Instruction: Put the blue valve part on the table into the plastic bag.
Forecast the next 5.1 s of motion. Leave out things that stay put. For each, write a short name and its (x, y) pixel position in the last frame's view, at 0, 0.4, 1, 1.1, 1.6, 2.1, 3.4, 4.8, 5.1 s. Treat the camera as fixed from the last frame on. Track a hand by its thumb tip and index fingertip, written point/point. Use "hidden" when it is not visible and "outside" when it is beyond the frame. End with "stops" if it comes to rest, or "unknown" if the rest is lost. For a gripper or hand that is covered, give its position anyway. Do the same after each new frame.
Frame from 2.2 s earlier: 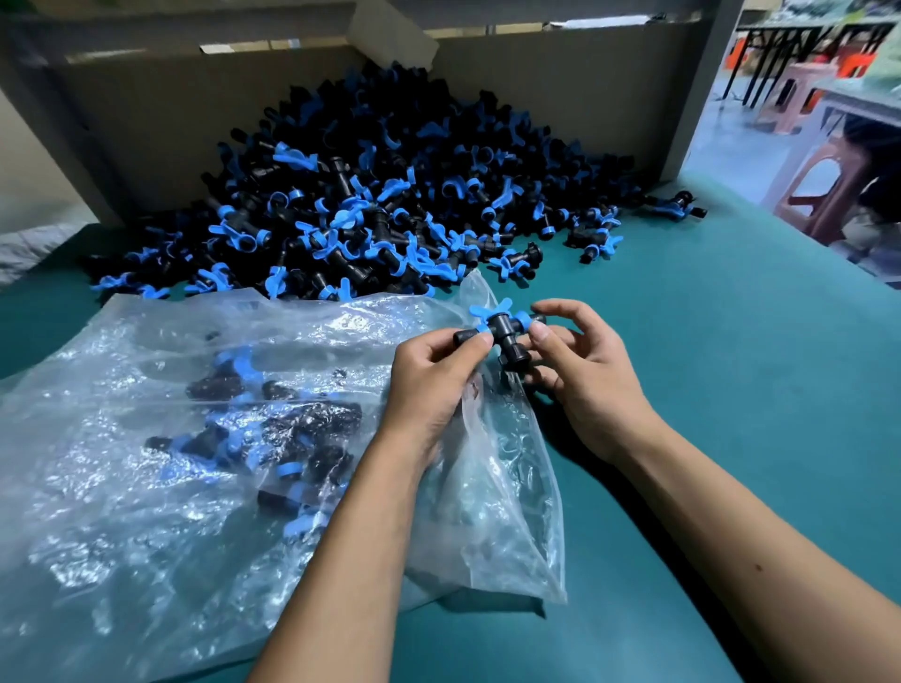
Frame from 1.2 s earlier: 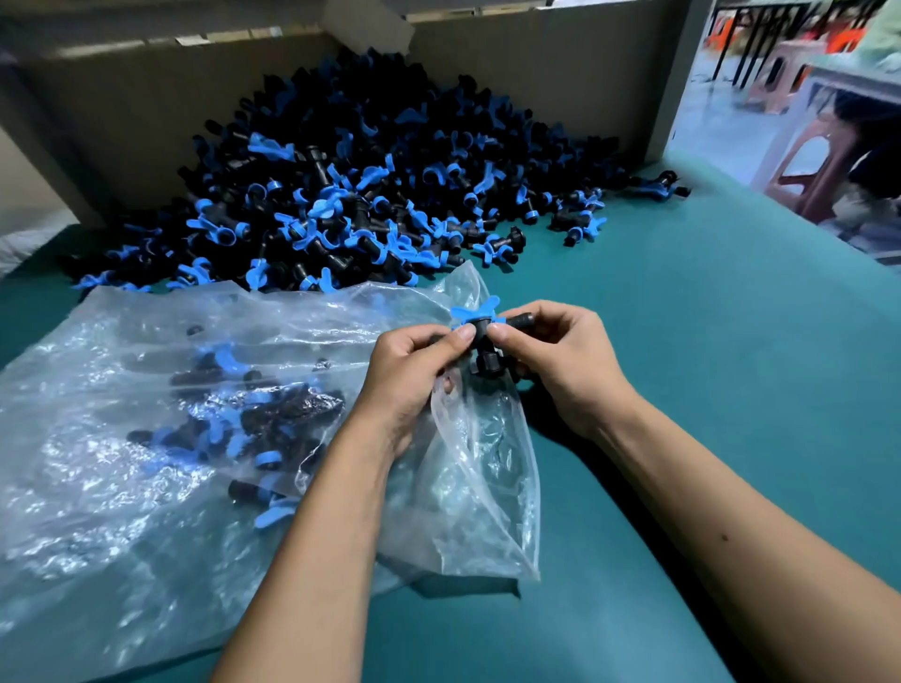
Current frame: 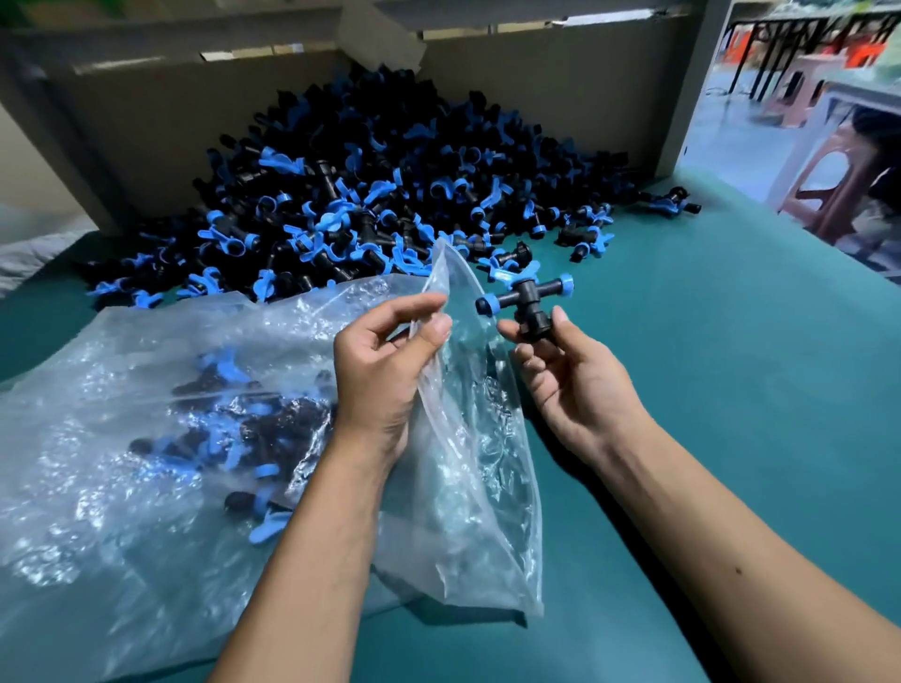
black and blue valve: (527, 299) (467, 378) hidden hidden hidden hidden hidden hidden hidden
black and blue valve: (510, 262) (510, 262) (510, 262) (497, 267) (508, 302) (488, 332) (492, 322) hidden hidden
left hand: (442, 327)/(436, 301) (436, 300)/(434, 268) (452, 344)/(461, 326) (452, 344)/(460, 328) (446, 338)/(451, 325) (468, 343)/(464, 324) (463, 330)/(456, 331) (459, 300)/(459, 260) (467, 342)/(474, 318)
right hand: (547, 315)/(517, 324) (423, 392)/(421, 373) (509, 299)/(491, 254) (502, 291)/(495, 264) (547, 298)/(532, 293) (523, 311)/(507, 317) (531, 311)/(552, 318) (415, 365)/(411, 369) (537, 286)/(528, 276)

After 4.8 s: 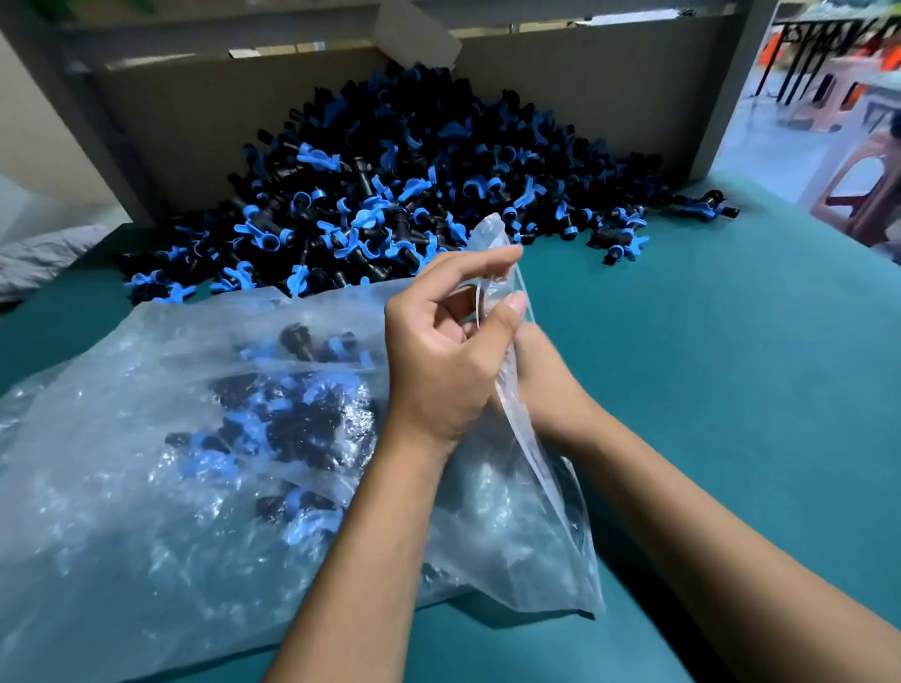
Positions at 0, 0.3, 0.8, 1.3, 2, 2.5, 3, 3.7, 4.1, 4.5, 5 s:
clear plastic bag: (282, 465) (282, 461) (297, 448) (287, 458) (288, 456) (284, 458) (285, 459) (290, 463) (293, 460) (289, 461) (278, 465)
black and blue valve: (619, 244) (619, 244) (585, 267) (540, 316) (514, 337) (531, 326) (533, 328) (545, 327) (614, 296) (531, 332) hidden
left hand: (507, 300)/(509, 260) (505, 344)/(514, 319) (500, 344)/(508, 326) (487, 305)/(499, 328) (494, 328)/(490, 326) (482, 334)/(482, 325) (492, 335)/(487, 326) (528, 348)/(523, 340) (497, 335)/(492, 311) (487, 314)/(480, 289) (526, 314)/(524, 282)
right hand: (456, 365)/(452, 369) (573, 288)/(564, 278) (594, 279)/(585, 274) (560, 327)/(571, 305) (543, 336)/(543, 337) (571, 318)/(577, 305) (572, 320)/(576, 307) (530, 352)/(550, 315) (607, 317)/(601, 297) (537, 339)/(520, 337) (466, 353)/(462, 351)

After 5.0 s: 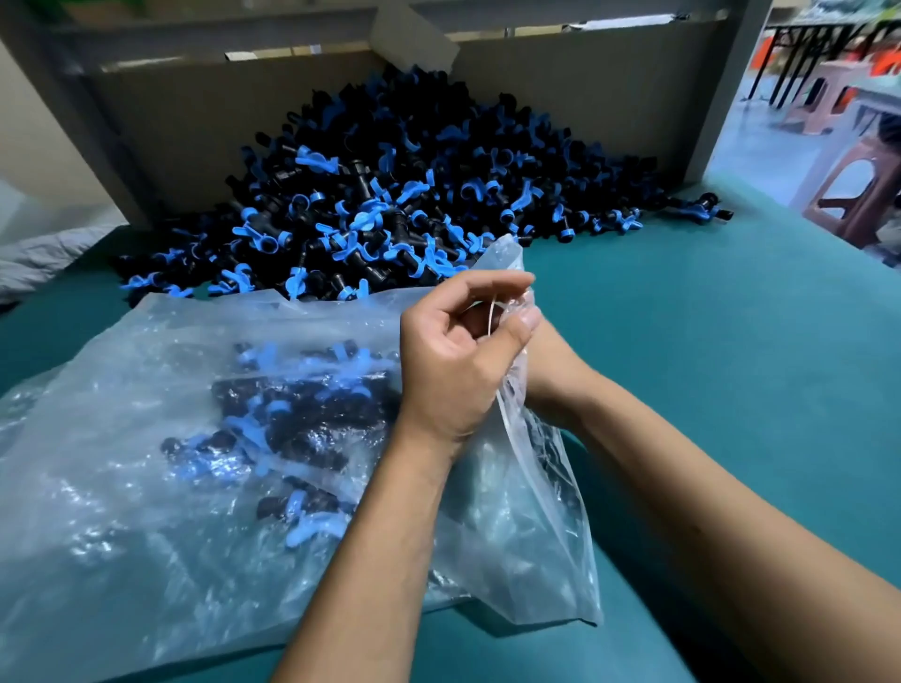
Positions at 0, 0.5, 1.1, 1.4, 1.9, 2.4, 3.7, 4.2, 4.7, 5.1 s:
black and blue valve: hidden (467, 279) (561, 278) (536, 330) (524, 339) (522, 343) (506, 347) hidden hidden hidden
left hand: (524, 316)/(523, 285) (469, 344)/(475, 331) (473, 344)/(477, 329) (510, 330)/(500, 329) (509, 343)/(501, 336) (517, 348)/(503, 341) (479, 323)/(463, 298) (537, 313)/(537, 278) (493, 323)/(495, 299) (487, 348)/(491, 331)
right hand: (465, 355)/(461, 353) (465, 301)/(445, 258) (582, 279)/(580, 277) (561, 314)/(555, 320) (541, 344)/(543, 328) (535, 347)/(540, 332) (522, 373)/(522, 342) unknown

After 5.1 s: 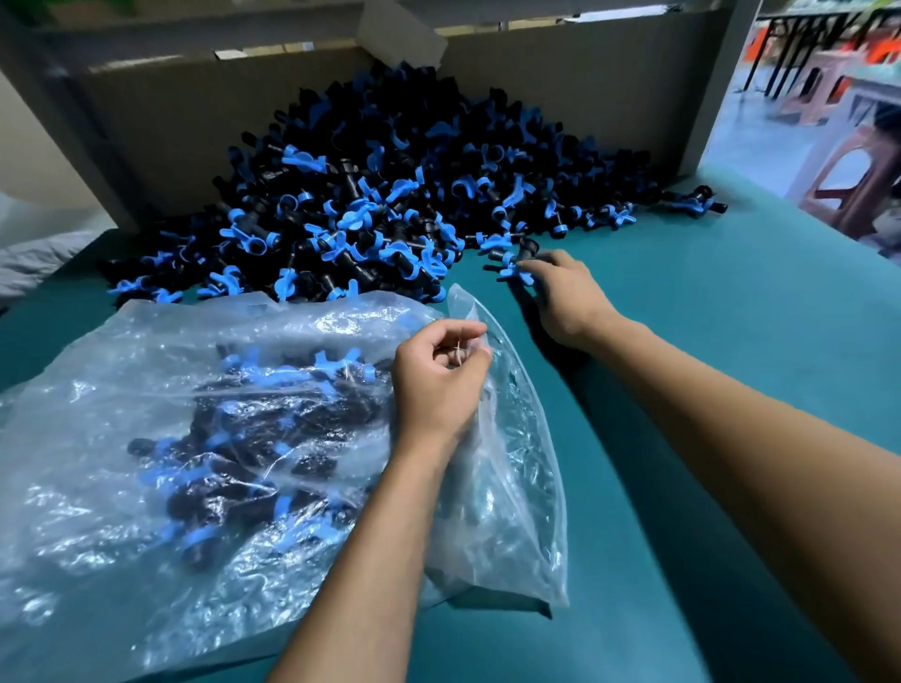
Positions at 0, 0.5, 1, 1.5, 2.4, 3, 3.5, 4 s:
black and blue valve: (518, 266) (540, 283) (513, 336) (514, 329) (533, 317) (572, 284) (509, 368) hidden
left hand: (479, 347)/(483, 331) (486, 345)/(484, 333) (508, 342)/(498, 333) (494, 338)/(482, 336) (524, 335)/(507, 352) (483, 337)/(474, 313) (467, 305)/(478, 280) (486, 308)/(497, 278)
right hand: (540, 298)/(523, 271) (561, 293)/(561, 302) (534, 332)/(529, 338) (551, 321)/(549, 320) (518, 344)/(547, 327) (583, 302)/(563, 302) (511, 380)/(498, 368) (431, 367)/(423, 362)

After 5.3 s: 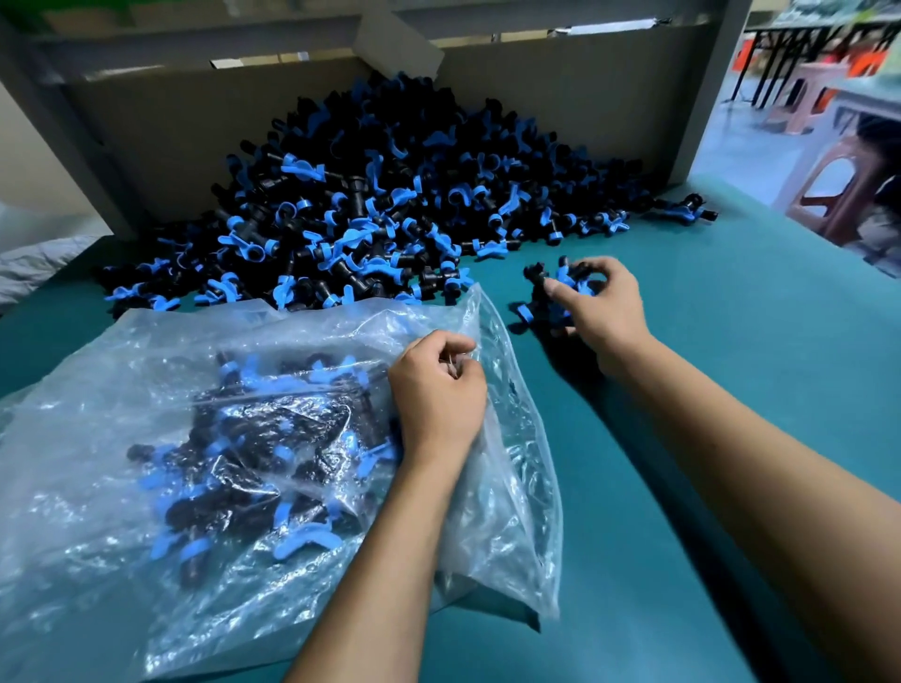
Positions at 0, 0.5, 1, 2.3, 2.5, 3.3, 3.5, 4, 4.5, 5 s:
black and blue valve: (542, 311) (557, 328) (530, 349) (530, 332) (512, 328) (517, 332) (500, 378) hidden hidden hidden
black and blue valve: (560, 282) (562, 297) (575, 299) (575, 299) (575, 299) (575, 299) (575, 299) (575, 299) (552, 330) (526, 339)
left hand: (457, 361)/(473, 347) (464, 362)/(475, 347) (521, 364)/(508, 339) (507, 341)/(498, 360) (493, 328)/(492, 357) (475, 335)/(468, 299) (467, 323)/(476, 280) (499, 346)/(518, 305) (477, 352)/(489, 331) (490, 339)/(494, 347)
right hand: (542, 282)/(567, 272) (576, 277)/(580, 284) (559, 306)/(586, 343) (570, 314)/(570, 323) (518, 348)/(540, 328) (542, 342)/(540, 330) (492, 389)/(493, 371) (548, 330)/(533, 318) (568, 345)/(564, 339) (541, 355)/(546, 330)

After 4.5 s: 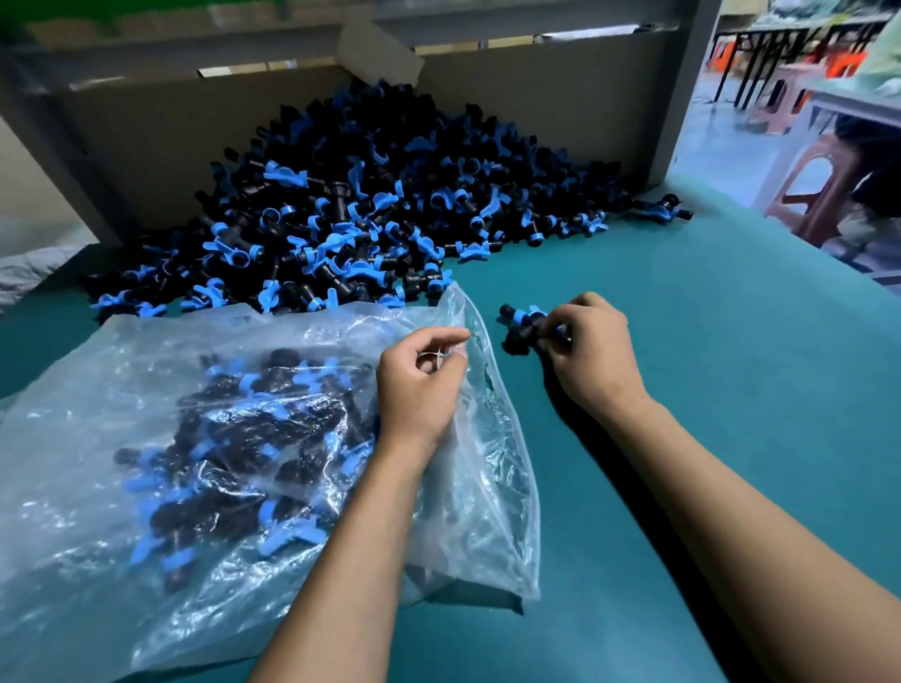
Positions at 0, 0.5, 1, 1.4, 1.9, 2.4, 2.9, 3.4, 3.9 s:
black and blue valve: (529, 328) (501, 337) (501, 330) (494, 347) (489, 319) (522, 291) (469, 358) hidden hidden
left hand: (456, 350)/(467, 330) (468, 338)/(472, 345) (470, 343)/(464, 340) (484, 358)/(483, 354) (459, 331)/(464, 347) (465, 337)/(460, 328) (433, 320)/(434, 289) (454, 319)/(464, 289) (440, 361)/(451, 344)
right hand: (546, 342)/(542, 336) (517, 352)/(522, 327) (533, 325)/(536, 313) (509, 353)/(511, 330) (485, 350)/(515, 330) (549, 305)/(526, 315) (486, 383)/(475, 360) (485, 336)/(470, 317) (446, 303)/(412, 267)

